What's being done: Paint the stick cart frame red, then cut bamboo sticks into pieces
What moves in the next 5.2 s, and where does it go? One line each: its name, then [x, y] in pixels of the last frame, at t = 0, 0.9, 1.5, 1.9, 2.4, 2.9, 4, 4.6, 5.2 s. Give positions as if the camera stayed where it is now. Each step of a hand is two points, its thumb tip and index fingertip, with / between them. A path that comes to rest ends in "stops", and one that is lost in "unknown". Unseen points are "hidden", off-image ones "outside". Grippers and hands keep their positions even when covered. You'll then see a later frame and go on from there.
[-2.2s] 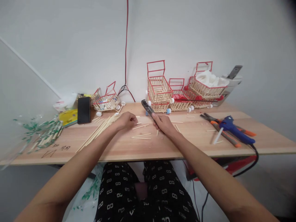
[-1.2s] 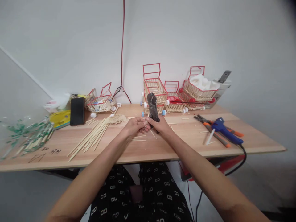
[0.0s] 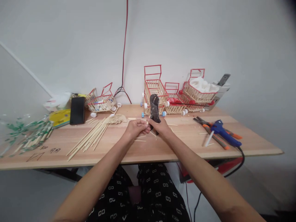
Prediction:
black cutting pliers: [154, 109] [143, 125] [141, 127] [142, 128] [141, 128] stops
thin bamboo stick: [148, 122] [132, 118] [131, 121] [133, 123] [135, 124] [134, 124] stops
left hand: [151, 124]/[148, 126] [131, 124]/[131, 128] [131, 129]/[130, 130] [130, 130]/[132, 133] [132, 131]/[133, 133] [132, 129]/[133, 131] stops
right hand: [147, 119]/[150, 123] [142, 130]/[147, 138] [141, 131]/[147, 141] [141, 132]/[150, 141] [140, 130]/[153, 140] [140, 130]/[152, 141] [138, 130]/[149, 142] stops

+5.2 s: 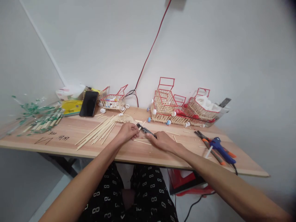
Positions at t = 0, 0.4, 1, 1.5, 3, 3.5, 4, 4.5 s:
right hand: [147, 134]/[155, 144] [147, 134]/[155, 144] [148, 134]/[156, 145] [146, 133]/[156, 145] [147, 135]/[154, 144] [148, 136]/[154, 143] [147, 135]/[154, 139] [148, 133]/[155, 137]

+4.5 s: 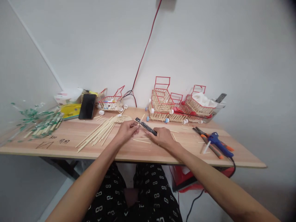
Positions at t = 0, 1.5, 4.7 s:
black cutting pliers: [147, 127] [151, 119] [157, 112]
left hand: [141, 126]/[139, 128] [139, 125]/[137, 127] [144, 118]/[145, 119]
right hand: [146, 132]/[154, 135] [150, 125]/[153, 130] [155, 118]/[153, 122]

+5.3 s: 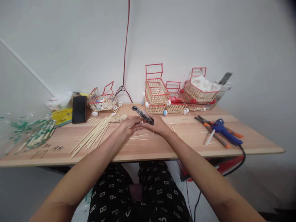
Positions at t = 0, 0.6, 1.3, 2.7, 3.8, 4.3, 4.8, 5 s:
black cutting pliers: [144, 115] [143, 116] [149, 110] [151, 107] [153, 106] [157, 104] [152, 108] [152, 108]
thin bamboo stick: [139, 136] [139, 136] [139, 136] [139, 136] [145, 121] [151, 121] stops
left hand: [144, 120]/[144, 118] [146, 122]/[145, 120] [147, 118]/[145, 119] [130, 116]/[133, 118] [148, 122]/[143, 123] [153, 124]/[153, 127] [153, 121]/[151, 124] [153, 121]/[152, 125]
right hand: [143, 125]/[141, 115] [144, 126]/[142, 116] [145, 120]/[143, 114] [148, 115]/[147, 112] [148, 115]/[151, 119] [150, 113]/[154, 117] [148, 117]/[152, 120] [148, 117]/[152, 120]

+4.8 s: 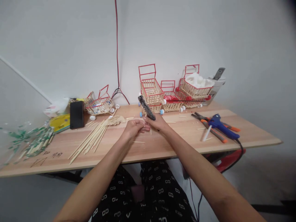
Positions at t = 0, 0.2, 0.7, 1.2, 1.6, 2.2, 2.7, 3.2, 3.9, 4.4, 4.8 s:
black cutting pliers: [147, 109] [147, 108] [149, 108] [147, 108] [146, 109] [141, 123] [138, 124] [139, 125] [140, 125] stops
thin bamboo stick: [145, 120] [145, 120] [146, 121] [145, 121] [141, 119] [125, 115] [130, 118] [132, 119] [135, 120] [135, 124] [135, 124]
left hand: [148, 122]/[147, 125] [148, 122]/[148, 126] [149, 126]/[148, 129] [146, 122]/[147, 126] [145, 125]/[143, 129] [126, 122]/[127, 127] [129, 126]/[128, 133] [127, 126]/[127, 128] [128, 129]/[131, 129] [129, 131]/[131, 131] [128, 132]/[131, 131]
right hand: [143, 118]/[148, 120] [144, 118]/[148, 120] [144, 117]/[148, 120] [143, 118]/[148, 120] [142, 119]/[146, 122] [139, 128]/[144, 133] [138, 127]/[144, 136] [138, 128]/[147, 137] [139, 129]/[150, 137] [139, 130]/[151, 138] [139, 131]/[151, 139]

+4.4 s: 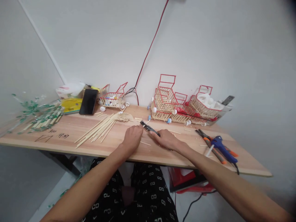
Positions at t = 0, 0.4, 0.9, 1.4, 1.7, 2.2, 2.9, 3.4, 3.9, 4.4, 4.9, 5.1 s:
black cutting pliers: [150, 129] [150, 129] [150, 129] [151, 129] [153, 130] [152, 129] [149, 128] [149, 128] [148, 125] [151, 125] [155, 125] [155, 125]
thin bamboo stick: [146, 125] [145, 125] [145, 123] [146, 123] [147, 123] [146, 123] [144, 121] [143, 120] [143, 119] [145, 117] [148, 119] [148, 119]
left hand: [139, 130]/[140, 131] [138, 131]/[140, 131] [137, 130]/[138, 130] [138, 131]/[140, 131] [139, 131]/[141, 131] [138, 131]/[140, 130] [138, 129]/[139, 129] [138, 128]/[138, 129] [138, 126]/[138, 128] [141, 124]/[141, 126] [142, 124]/[144, 122] [142, 124]/[143, 125]
right hand: [150, 132]/[157, 142] [150, 133]/[157, 143] [149, 132]/[156, 141] [149, 134]/[160, 142] [152, 139]/[160, 143] [152, 135]/[159, 143] [152, 134]/[158, 139] [151, 133]/[157, 137] [151, 131]/[156, 135] [155, 130]/[160, 129] [159, 130]/[163, 123] [158, 132]/[162, 124]

